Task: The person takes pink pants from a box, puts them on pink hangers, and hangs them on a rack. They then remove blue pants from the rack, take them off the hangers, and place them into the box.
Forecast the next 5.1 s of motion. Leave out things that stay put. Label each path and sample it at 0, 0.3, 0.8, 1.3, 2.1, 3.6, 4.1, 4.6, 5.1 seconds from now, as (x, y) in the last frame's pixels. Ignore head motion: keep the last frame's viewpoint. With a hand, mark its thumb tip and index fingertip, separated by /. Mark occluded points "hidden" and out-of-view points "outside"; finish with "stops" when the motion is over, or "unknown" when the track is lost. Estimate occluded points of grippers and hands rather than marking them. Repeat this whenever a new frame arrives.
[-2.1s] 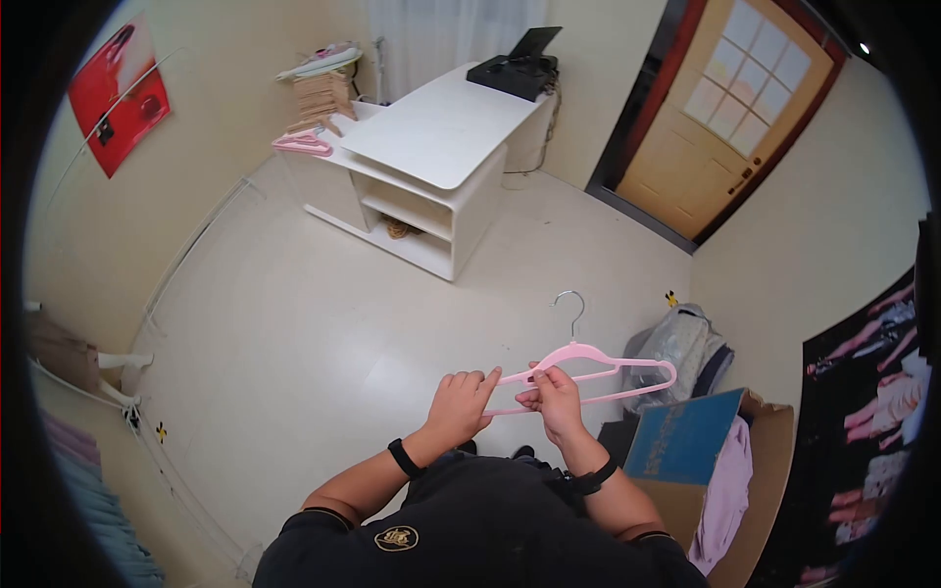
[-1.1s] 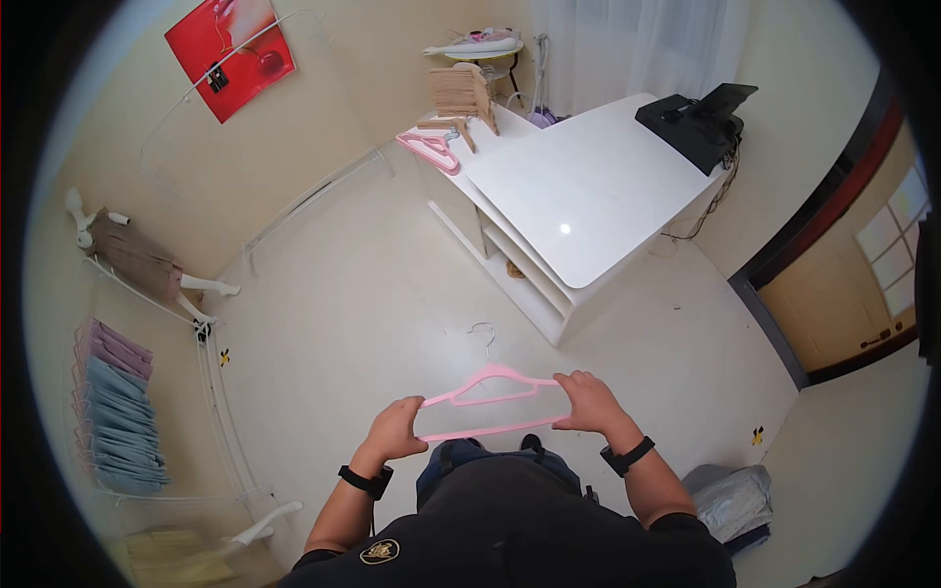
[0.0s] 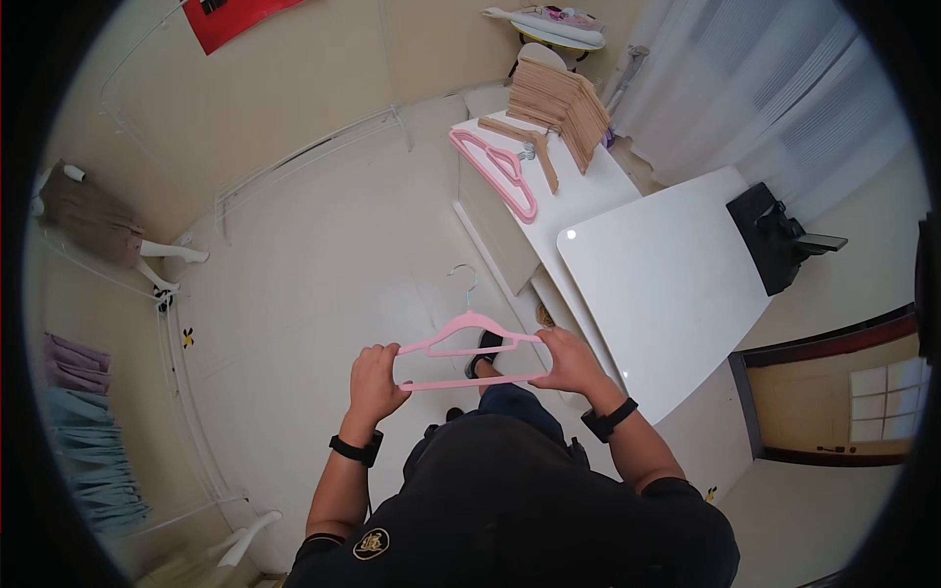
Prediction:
pink plastic hanger: (470, 350) (475, 264) (498, 207) (495, 171) (500, 172) (503, 162) (487, 158) (487, 158) hidden
left hand: (406, 381)/(397, 352) (414, 283)/(411, 248) (442, 199)/(451, 174) (448, 153)/(466, 137) (457, 155)/(478, 143) (457, 151)/(482, 132) (376, 204)/(371, 203) (339, 262)/(334, 268) (284, 338)/(289, 347)
right hand: (533, 377)/(538, 336) (535, 293)/(539, 257) (539, 244)/(549, 218) (509, 205)/(533, 190) (505, 204)/(531, 193) (511, 196)/(536, 179) (519, 198)/(523, 197) (463, 170)/(464, 167) (342, 178)/(345, 175)

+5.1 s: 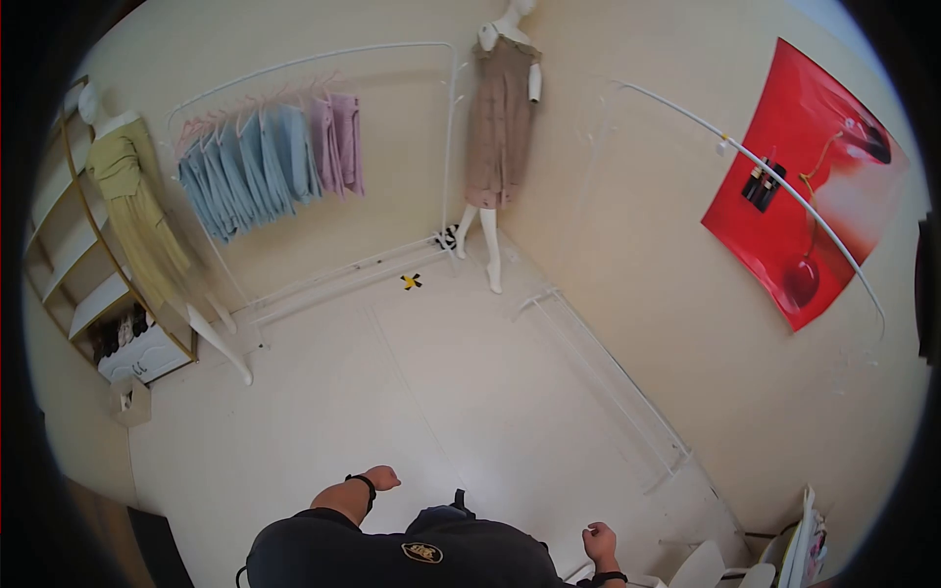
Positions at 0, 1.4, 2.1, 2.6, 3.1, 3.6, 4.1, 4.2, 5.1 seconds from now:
pink plastic hanger: hidden (344, 84) (344, 84) (344, 84) (340, 86) (342, 69) (317, 125) (311, 139) (264, 226)
pink pants: (348, 143) (348, 143) (348, 143) (348, 143) (335, 139) (333, 134) (339, 188) (337, 201) (298, 275)
left hand: (400, 485)/(393, 484) (387, 389)/(385, 402) (362, 221)/(358, 223) (355, 137)/(348, 133) (357, 102)/(349, 97) (342, 84)/(334, 93) (309, 169)/(311, 182) (307, 191)/(311, 205) (273, 278)/(283, 289)
right hand: (584, 530)/(589, 527) (526, 338)/(528, 341) (453, 233)/(456, 235) (369, 136)/(367, 136) (325, 91)/(322, 90) (340, 77)/(335, 78) (338, 130)/(334, 127) (330, 137)/(326, 136) (272, 222)/(270, 224)

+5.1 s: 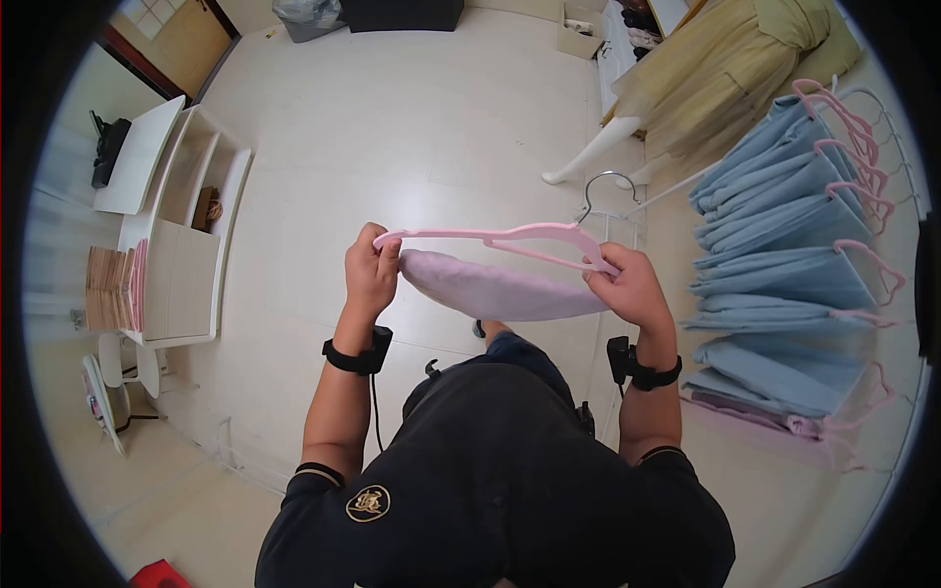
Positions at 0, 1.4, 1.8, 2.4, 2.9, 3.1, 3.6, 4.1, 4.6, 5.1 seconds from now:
pink plastic hanger: (515, 244) outside outside outside outside outside outside outside outside outside
pink pants: (500, 290) (501, 69) (476, 26) outside outside outside outside outside outside outside
left hand: (396, 234)/(391, 248) (469, 38)/(473, 39) outside outside outside outside outside outside outside outside
right hand: (588, 272)/(594, 266) (545, 6)/(554, 14) outside outside outside outside outside outside outside outside

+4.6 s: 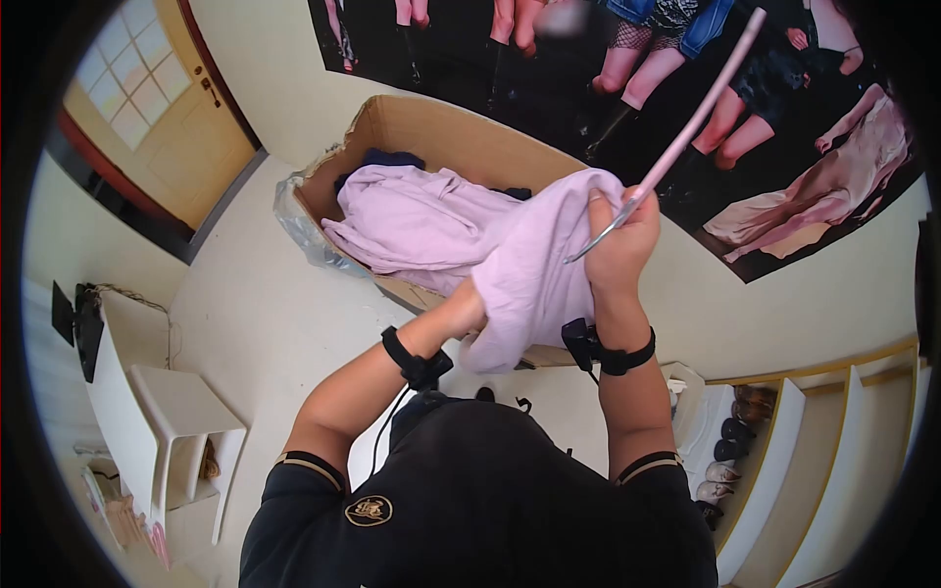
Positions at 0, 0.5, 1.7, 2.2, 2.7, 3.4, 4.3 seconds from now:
pink plastic hanger: (679, 144) (855, 222) (462, 272) (401, 389) (242, 505) (238, 582) outside
pink pants: (537, 265) (628, 245) (427, 230) (427, 230) (427, 230) (427, 230) hidden
left hand: (518, 277)/(516, 235) (468, 333)/(488, 324) (382, 299)/(352, 236) (362, 443)/(330, 408) (312, 548)/(270, 535) outside outside
right hand: (592, 187)/(616, 201) (764, 169)/(765, 157) (515, 264)/(522, 261) (437, 365)/(423, 335) (302, 539)/(251, 508) (247, 567)/(212, 555) (204, 573)/(190, 572)

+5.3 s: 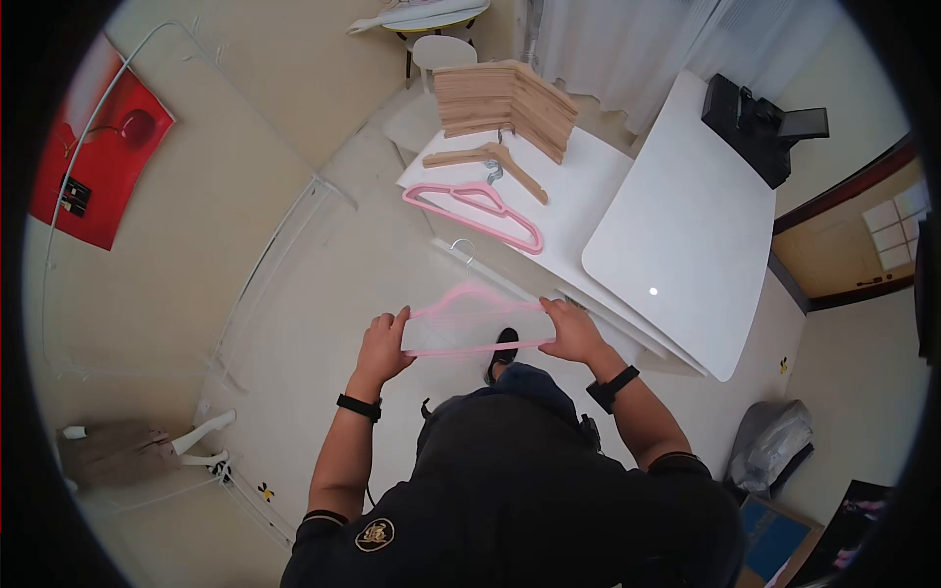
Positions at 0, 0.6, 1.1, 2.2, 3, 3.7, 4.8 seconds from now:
pink plastic hanger: (475, 320) (473, 223) (476, 204) stops
left hand: (411, 351)/(406, 309) (412, 238)/(417, 206) (421, 216)/(433, 186) (421, 212)/(438, 188) (400, 229)/(405, 209) (386, 352)/(380, 348) (329, 468)/(333, 469)
right hand: (543, 346)/(542, 300) (527, 263)/(533, 230) (517, 248)/(527, 224) (521, 244)/(527, 221) (523, 269)/(543, 239) (540, 294)/(546, 272) (356, 314)/(358, 304)

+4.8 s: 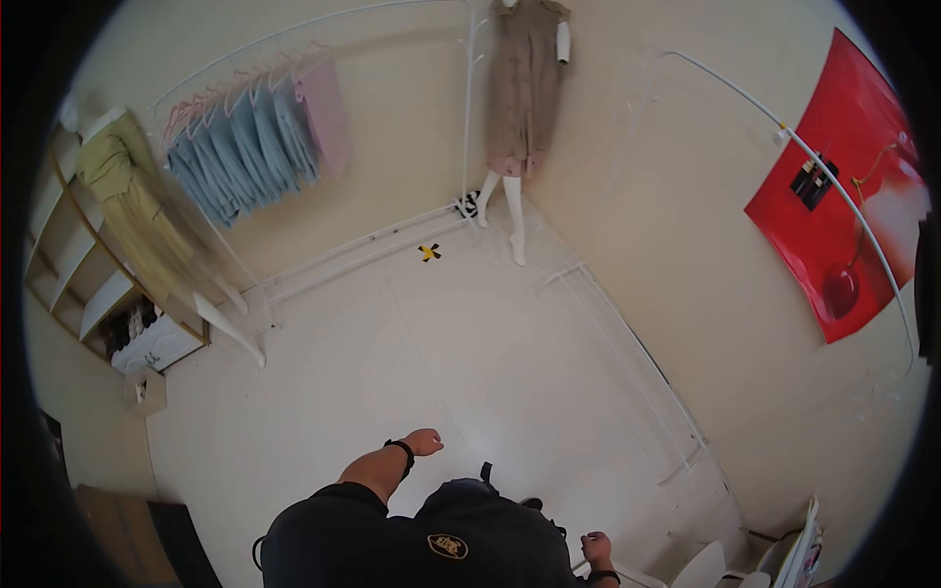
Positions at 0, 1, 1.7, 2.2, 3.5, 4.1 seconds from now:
pink plastic hanger: hidden (307, 58) (307, 58) (307, 58) (288, 127) (236, 223)
pink pants: (324, 118) (324, 118) (324, 118) (324, 118) (312, 174) (274, 270)
left hand: (442, 447)/(438, 441) (384, 381)/(378, 385) (314, 270)/(308, 272) (304, 130)/(295, 121) (263, 151)/(265, 168) (220, 266)/(233, 284)
right hand: (579, 539)/(586, 537) (543, 336)/(547, 338) (425, 205)/(427, 209) (354, 85)/(357, 82) (318, 111)/(317, 106) (258, 188)/(262, 182)

